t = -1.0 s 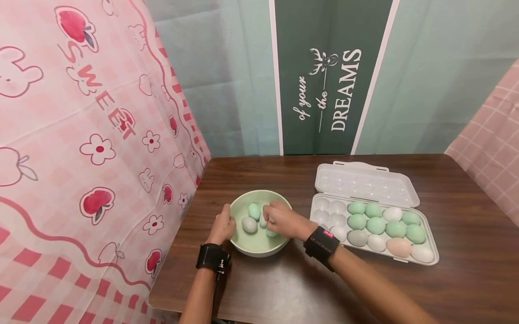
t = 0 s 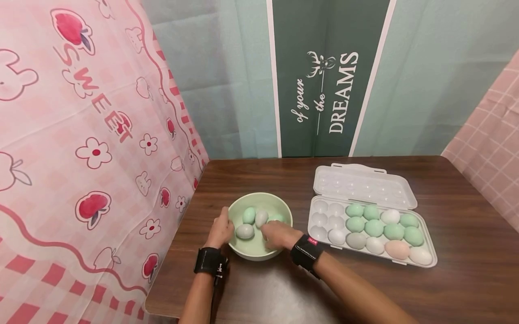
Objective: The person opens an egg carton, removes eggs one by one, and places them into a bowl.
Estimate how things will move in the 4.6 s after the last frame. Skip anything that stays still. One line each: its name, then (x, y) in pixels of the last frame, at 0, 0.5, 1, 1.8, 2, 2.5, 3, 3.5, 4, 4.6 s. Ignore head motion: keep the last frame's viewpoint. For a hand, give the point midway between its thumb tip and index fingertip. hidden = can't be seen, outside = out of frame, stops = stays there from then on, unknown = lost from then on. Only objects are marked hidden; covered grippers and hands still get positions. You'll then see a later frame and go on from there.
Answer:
white egg: (337, 237) (337, 237) (337, 237) (336, 236) (335, 235) (335, 235) (335, 235) (335, 232) (333, 230) (328, 223)
right hand: (274, 247) (273, 243) (275, 229) (327, 229) (335, 234) (342, 241) (342, 238) (338, 234) (336, 228) (330, 226)

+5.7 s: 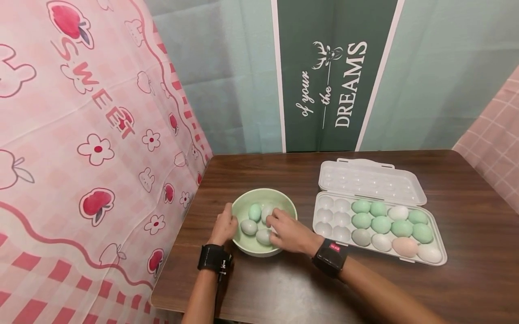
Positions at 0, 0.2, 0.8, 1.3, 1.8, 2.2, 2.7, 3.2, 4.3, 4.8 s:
white egg: (274, 229) (274, 230) (272, 235) (272, 238) stops
grey egg: (362, 237) (362, 237) (362, 237) (362, 237) (362, 237) (362, 237) (360, 236) (359, 236) (360, 235) (368, 221)
right hand: (277, 233) (276, 235) (275, 238) (275, 237) (280, 232) (303, 230) (343, 230) (360, 234) (367, 234) (375, 221)

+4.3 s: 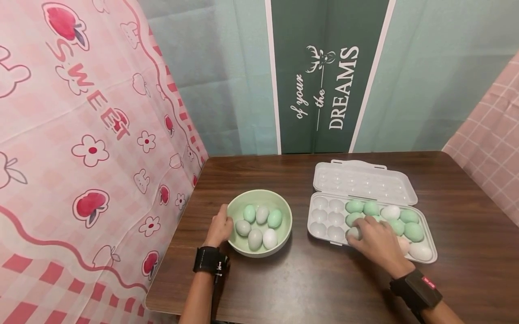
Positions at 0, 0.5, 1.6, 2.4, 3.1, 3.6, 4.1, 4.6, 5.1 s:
grey egg: (354, 234) (361, 221) (287, 216) (275, 231) stops
right hand: (361, 233) (368, 220) (290, 221) (280, 238) (277, 237) (277, 227) (300, 203) (340, 202) (358, 205)

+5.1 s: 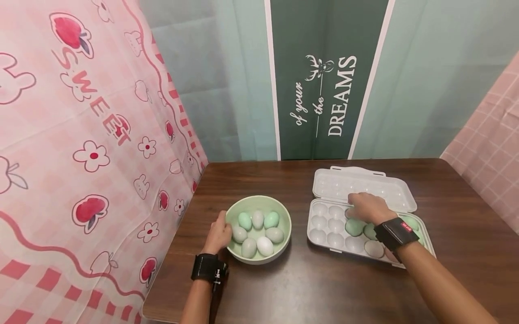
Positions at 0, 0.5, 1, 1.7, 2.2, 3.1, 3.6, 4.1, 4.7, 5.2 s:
mint green egg: (354, 212) (353, 211) (352, 209) (353, 190) (320, 194) (262, 224) (261, 229) (256, 234) stops
right hand: (357, 211) (357, 213) (357, 212) (355, 188) (323, 195) (264, 228) (262, 233) (262, 234) (286, 212) (334, 215)

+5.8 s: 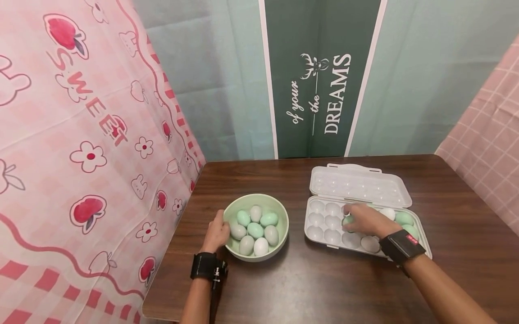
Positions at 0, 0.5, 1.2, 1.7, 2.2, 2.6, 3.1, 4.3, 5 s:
mint green egg: (349, 221) (349, 221) (348, 217) (330, 206) (282, 215) (266, 222) (267, 224) (275, 226) (276, 225)
right hand: (351, 224) (352, 226) (350, 222) (332, 211) (285, 218) (272, 228) (273, 230) (279, 214) (326, 205)

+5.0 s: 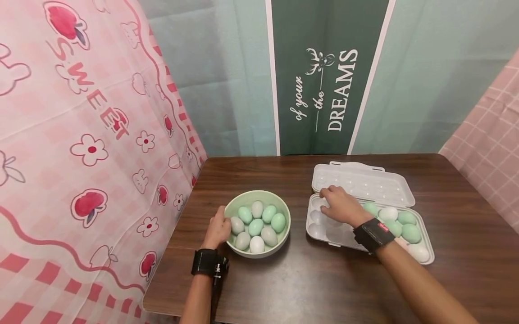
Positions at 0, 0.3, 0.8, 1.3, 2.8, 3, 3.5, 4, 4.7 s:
mint green egg: (371, 209) (370, 209) (369, 210) (368, 211) (363, 197) (355, 191) (307, 198) (265, 214) (260, 218)
right hand: (329, 204) (350, 204) (365, 210) (374, 211) (367, 199) (358, 199) (311, 200) (268, 216) (259, 222)

